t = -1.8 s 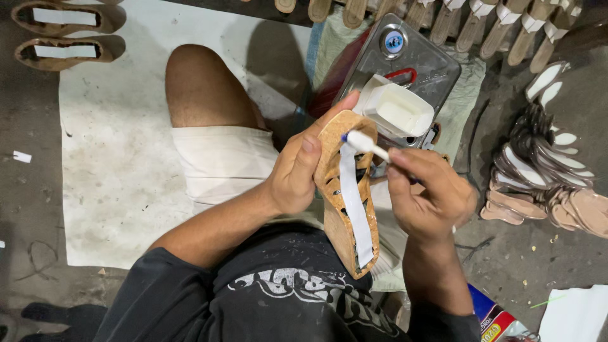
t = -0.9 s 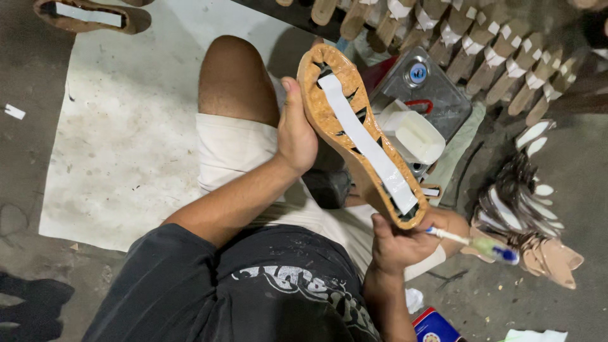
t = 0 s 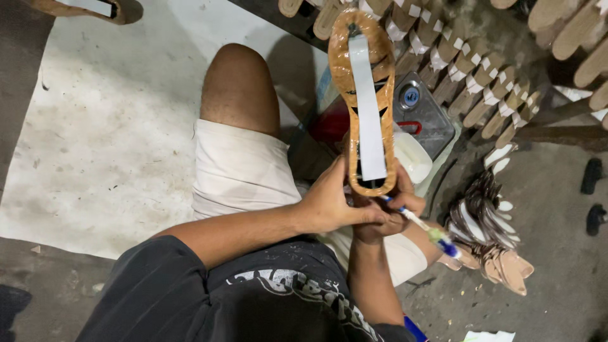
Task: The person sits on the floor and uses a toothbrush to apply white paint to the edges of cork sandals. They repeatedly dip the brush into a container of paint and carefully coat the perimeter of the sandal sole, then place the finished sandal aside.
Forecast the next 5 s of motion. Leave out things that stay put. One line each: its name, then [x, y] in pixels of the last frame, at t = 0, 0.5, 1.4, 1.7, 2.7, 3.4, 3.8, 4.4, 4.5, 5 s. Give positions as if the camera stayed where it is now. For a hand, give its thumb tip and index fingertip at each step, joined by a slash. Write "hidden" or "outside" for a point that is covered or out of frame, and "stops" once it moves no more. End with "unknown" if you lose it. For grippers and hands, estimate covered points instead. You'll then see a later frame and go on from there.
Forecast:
white and blue toothbrush: [418, 222] [401, 182] [381, 188] [382, 189] [395, 313] [402, 264] [405, 262] outside outside [427, 325]
cork wedge sole with white strip: [365, 103] [314, 67] outside [158, 106] stops
cork wedge sole with white strip: hidden hidden hidden hidden hidden [389, 241] [396, 243] [470, 277] [461, 278] [414, 263]
left hand: [381, 222]/[370, 151] [323, 161]/[325, 145] [90, 88]/[57, 82] [107, 86]/[64, 96] [294, 154]/[280, 142] [328, 160]/[317, 121] [347, 140]/[337, 112] [427, 238]/[439, 232] [450, 268]/[463, 262] [499, 313]/[529, 288]
right hand: [375, 209]/[394, 197] [334, 167]/[367, 172] [344, 187]/[360, 187] [346, 189]/[361, 181] [386, 309]/[385, 314] [397, 251]/[401, 259] [398, 249]/[405, 257] [444, 316]/[461, 334] [437, 323]/[458, 341] [398, 307]/[412, 319]

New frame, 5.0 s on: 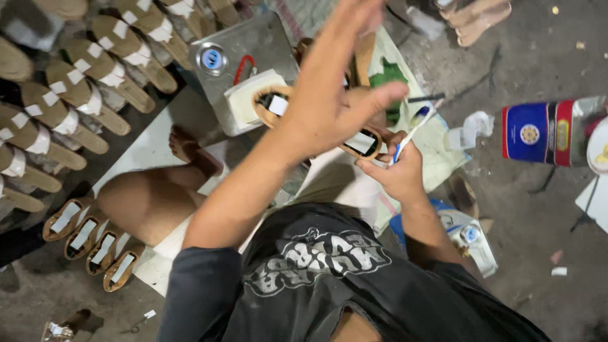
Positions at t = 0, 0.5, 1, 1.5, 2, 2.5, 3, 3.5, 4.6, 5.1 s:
white and blue toothbrush: [410, 135] [332, 161] [322, 103] [292, 89] [301, 131] [282, 139] [279, 151] [277, 146] [305, 209] [293, 83]
cork wedge sole with white strip: [318, 123] [240, 139] [250, 171] [247, 181] [273, 189] [270, 196] [272, 199] [267, 200] [242, 168] [238, 161]
left hand: [367, 88]/[340, 32] [202, 153]/[228, 120] [214, 163]/[254, 155] [212, 174]/[253, 161] [230, 179]/[270, 154] [230, 187]/[269, 159] [235, 187]/[272, 162] [231, 189]/[269, 162] [204, 172]/[243, 148] [218, 169]/[249, 156]
right hand: [360, 162]/[390, 150] [306, 193]/[327, 175] [334, 113]/[331, 103] [304, 88]/[298, 83] [312, 138]/[308, 126] [293, 140]/[289, 133] [286, 146]/[283, 143] [285, 146]/[281, 143] [317, 190]/[313, 188] [306, 83]/[301, 75]

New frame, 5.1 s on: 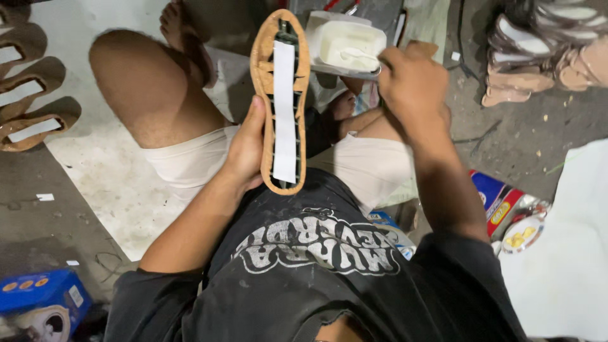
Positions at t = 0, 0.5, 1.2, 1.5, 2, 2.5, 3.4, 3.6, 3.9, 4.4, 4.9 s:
white and blue toothbrush: [372, 59] [357, 136] [349, 141] [348, 156] [367, 61] [390, 101] [354, 143] [349, 155] [348, 176] [348, 174] [359, 172]
cork wedge sole with white strip: [282, 103] [319, 128] [319, 127] [313, 126] [282, 97] [283, 86] [314, 99] [314, 95] [309, 95] [304, 94] [304, 92]
left hand: [257, 98]/[294, 104] [291, 127]/[313, 104] [289, 130]/[303, 95] [283, 127]/[296, 88] [258, 107]/[278, 93] [257, 103]/[269, 74] [291, 125]/[288, 78] [290, 121]/[286, 75] [285, 117]/[286, 72] [280, 111]/[288, 72] [280, 110]/[290, 74]
right hand: [385, 67]/[386, 57] [364, 142]/[365, 131] [355, 142]/[357, 135] [353, 158]/[356, 151] [380, 75]/[380, 67] [400, 107]/[403, 99] [358, 146]/[362, 139] [353, 156]/[359, 149] [355, 168]/[359, 162] [355, 167]/[356, 164] [373, 166]/[374, 157]

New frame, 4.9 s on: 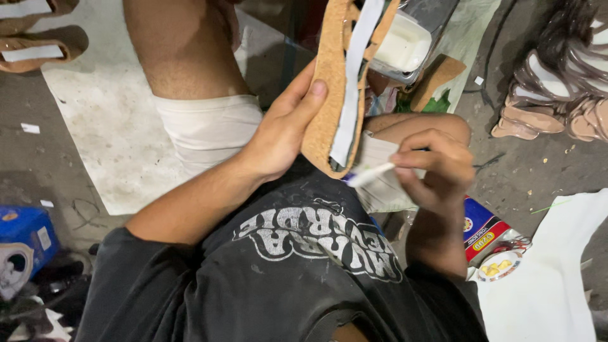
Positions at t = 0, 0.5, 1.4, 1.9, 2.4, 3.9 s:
white and blue toothbrush: [382, 169] [403, 51] [374, 133] [379, 134] [451, 140] [439, 54]
cork wedge sole with white strip: [348, 74] [295, 46] [350, 99] [350, 107] [352, 83] [346, 117]
left hand: [322, 88]/[334, 53] [293, 129]/[281, 48] [320, 171]/[336, 91] [321, 174]/[340, 95] [301, 133]/[319, 47] [318, 35]/outside
right hand: [397, 166]/[402, 158] [410, 66]/[412, 55] [381, 141]/[386, 129] [387, 138]/[392, 129] [452, 147]/[463, 133] [446, 75]/[460, 62]

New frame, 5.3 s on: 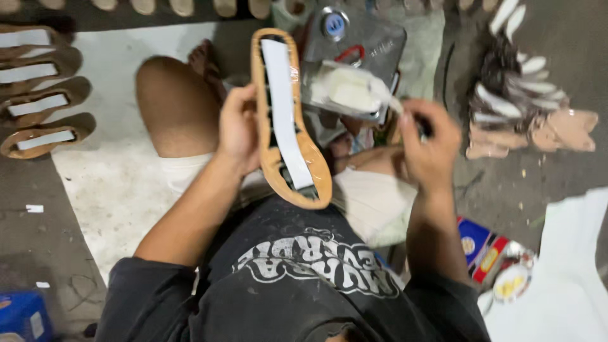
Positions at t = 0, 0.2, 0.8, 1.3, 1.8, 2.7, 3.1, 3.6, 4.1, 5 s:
white and blue toothbrush: [392, 103] [377, 98] [386, 127] [370, 120] [363, 141] [345, 182] [345, 180] [365, 153] [399, 86] [338, 162]
cork wedge sole with white strip: [287, 120] [270, 135] [296, 143] [323, 158] [326, 152] [328, 144] [328, 143] [331, 153] [301, 148] [327, 111]
left hand: [251, 83]/[283, 79] [252, 111]/[279, 118] [272, 120]/[287, 101] [300, 137]/[308, 98] [302, 139]/[304, 96] [302, 138]/[298, 93] [302, 137]/[294, 92] [308, 142]/[307, 99] [272, 128]/[303, 126] [282, 128]/[296, 96]
right hand: [398, 119]/[401, 110] [383, 104]/[385, 99] [391, 136]/[393, 128] [376, 130]/[381, 122] [367, 148]/[374, 141] [357, 177]/[360, 172] [355, 177]/[361, 173] [373, 156]/[378, 150] [405, 97]/[409, 90] [347, 165]/[348, 157]

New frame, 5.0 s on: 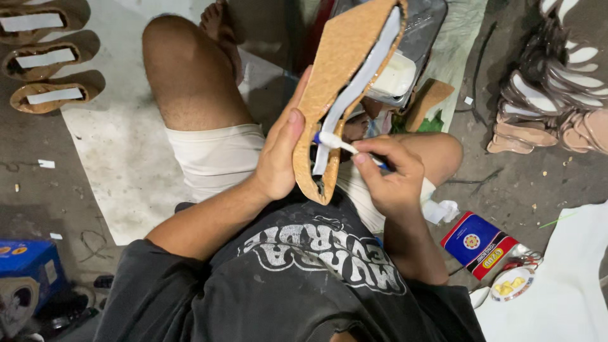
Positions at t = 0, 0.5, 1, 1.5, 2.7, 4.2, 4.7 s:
white and blue toothbrush: [352, 149] [345, 161] [346, 172] [350, 181] [486, 127] [403, 125] [354, 140]
cork wedge sole with white strip: [348, 93] [347, 98] [348, 103] [348, 102] [348, 114] [338, 58] [382, 86]
left hand: [296, 110]/[313, 72] [296, 115]/[317, 75] [299, 113]/[322, 75] [298, 111]/[319, 77] [289, 99]/[347, 122] [302, 133]/[272, 97] [330, 163]/[318, 135]
right hand: [362, 154]/[364, 145] [356, 158]/[359, 152] [355, 164]/[359, 158] [356, 175]/[361, 167] [424, 135]/[455, 91] [408, 133]/[409, 125] [359, 151]/[364, 140]

